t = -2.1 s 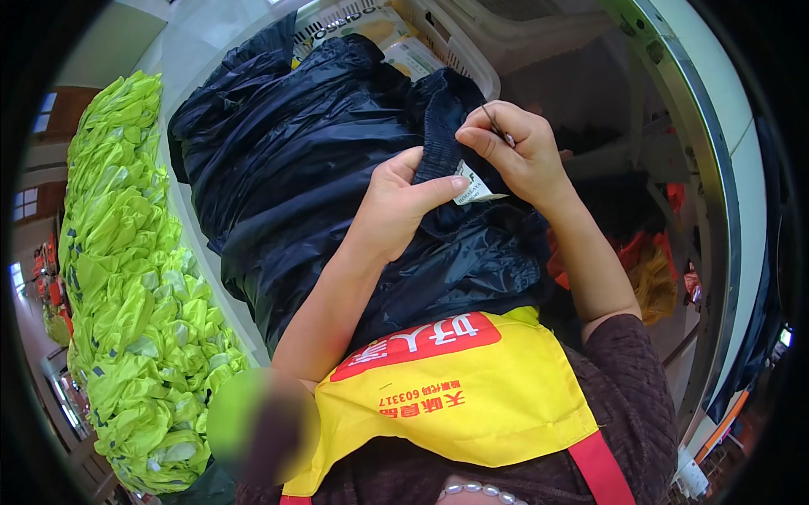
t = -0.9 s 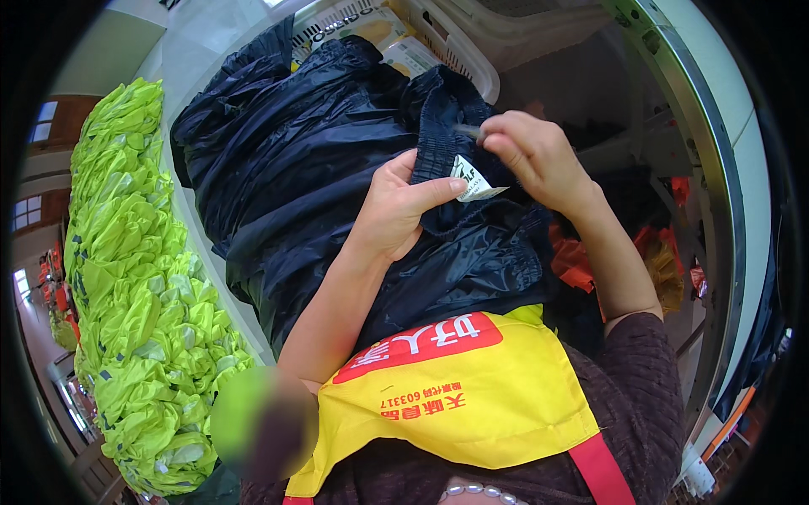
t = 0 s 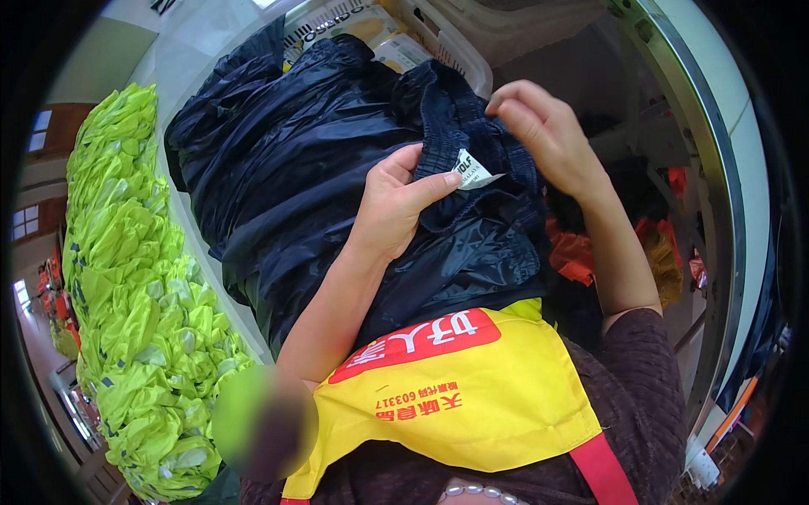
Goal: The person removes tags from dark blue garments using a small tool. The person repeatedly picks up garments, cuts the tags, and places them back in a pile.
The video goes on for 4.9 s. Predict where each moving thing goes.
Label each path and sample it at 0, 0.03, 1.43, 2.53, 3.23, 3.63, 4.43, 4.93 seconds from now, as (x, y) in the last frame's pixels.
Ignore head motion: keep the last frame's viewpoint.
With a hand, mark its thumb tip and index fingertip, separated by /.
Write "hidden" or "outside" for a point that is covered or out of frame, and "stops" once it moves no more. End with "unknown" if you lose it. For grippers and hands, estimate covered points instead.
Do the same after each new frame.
small metal thread snips: (489, 112) (481, 115) (485, 83) (441, 221) (427, 81) (466, 151) (516, 110) (565, 68)
navy rain pants with white tag: (404, 189) (405, 189) (405, 193) (335, 235) (354, 231) (363, 218) (390, 183) (385, 178)
left hand: (456, 180)/(453, 151) (457, 180)/(455, 151) (458, 185)/(461, 158) (297, 149)/(321, 150) (358, 152)/(376, 151) (314, 121)/(330, 117) (350, 186)/(340, 176) (356, 105)/(351, 105)
right hand: (502, 109)/(497, 109) (493, 124)/(491, 119) (475, 99)/(466, 81) (413, 229)/(388, 218) (392, 107)/(385, 118) (461, 181)/(446, 139) (507, 115)/(503, 108) (547, 57)/(540, 64)

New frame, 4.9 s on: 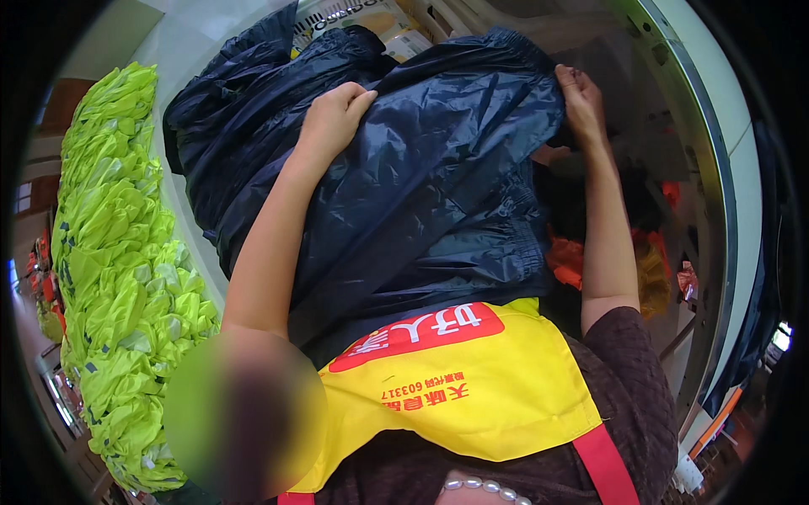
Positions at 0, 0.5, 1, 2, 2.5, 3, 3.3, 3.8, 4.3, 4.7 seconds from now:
small metal thread snips: (575, 78) (567, 81) (597, 119) (492, 152) (469, 213) (440, 172) (542, 94) (325, 98) (389, 143) (376, 161)
navy rain pants with white tag: (392, 170) (402, 170) (395, 171) (390, 180) (399, 187) (404, 189) (401, 186) (393, 239) (377, 245) (359, 250)
left hand: (370, 95)/(363, 95) (422, 163)/(420, 178) (377, 218)/(390, 185) (381, 225)/(383, 201) (415, 140)/(426, 147) (414, 153)/(424, 160) (427, 163)/(422, 153) (398, 193)/(397, 203) (329, 186)/(328, 196) (273, 226)/(267, 241)
right hand: (559, 66)/(551, 71) (550, 74)/(547, 87) (585, 115)/(573, 115) (475, 160)/(471, 130) (475, 198)/(453, 186) (445, 172)/(448, 162) (523, 106)/(534, 98) (325, 104)/(321, 100) (388, 155)/(392, 162) (383, 172)/(386, 176)

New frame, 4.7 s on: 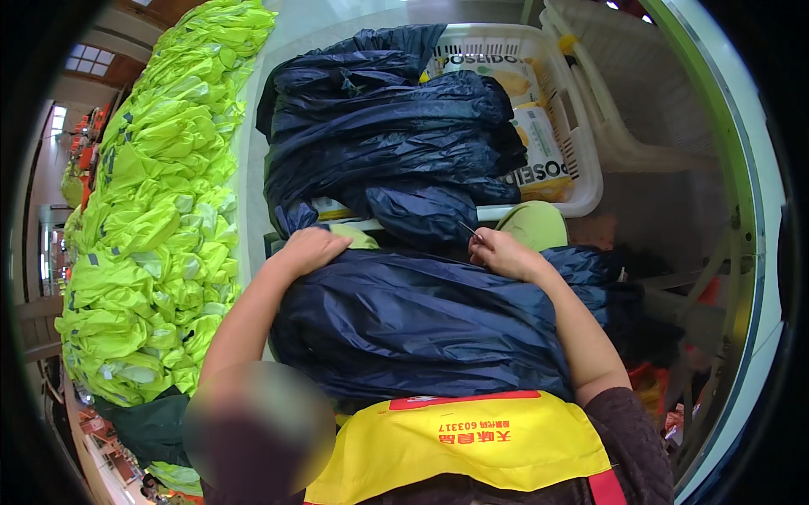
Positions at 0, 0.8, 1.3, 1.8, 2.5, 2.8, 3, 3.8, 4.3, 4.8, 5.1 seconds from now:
small metal thread snips: (473, 234) (495, 227) (534, 187) (566, 228) (415, 397) (556, 242) (519, 183) (502, 183) (506, 163) (504, 153) (469, 153)
navy rain pants with white tag: (423, 309) (528, 355) stops
navy rain pants with white tag: (398, 189) (393, 174) (406, 201) (420, 213) (419, 275) (427, 255) (414, 254) (413, 270) (405, 292) (414, 302) (426, 310)
left hand: (350, 246)/(335, 254) (393, 136)/(392, 120) (434, 302)/(451, 287) (389, 267)/(392, 255) (465, 257)/(443, 250) (372, 211)/(385, 201) (351, 249)/(356, 222) (387, 209)/(397, 162) (386, 289)/(411, 260) (452, 309)/(460, 292) (461, 312)/(468, 292)
right hand: (475, 247)/(475, 250) (494, 236)/(491, 243) (516, 191)/(522, 182) (553, 230)/(555, 218) (436, 379)/(440, 371) (521, 264)/(537, 229) (500, 218)/(507, 182) (497, 193)/(509, 167) (471, 190)/(472, 190) (460, 189)/(470, 175) (444, 189)/(444, 181)

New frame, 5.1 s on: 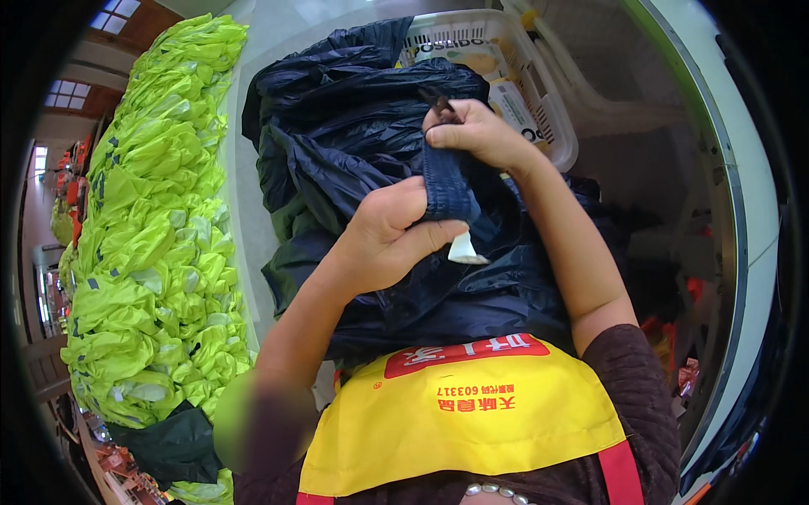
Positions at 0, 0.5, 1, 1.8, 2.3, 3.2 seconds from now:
small metal thread snips: (441, 107) (445, 131) (465, 175) (473, 175) (453, 186) (451, 190)
left hand: (454, 233)/(457, 214) (436, 188)/(439, 180) (443, 208)/(438, 181) (445, 209)/(446, 194) (454, 217)/(457, 196) (460, 233)/(461, 213)
right hand: (424, 137)/(423, 135) (436, 171)/(415, 162) (412, 173)/(409, 157) (489, 184)/(488, 172) (469, 197)/(474, 186) (467, 196)/(474, 193)

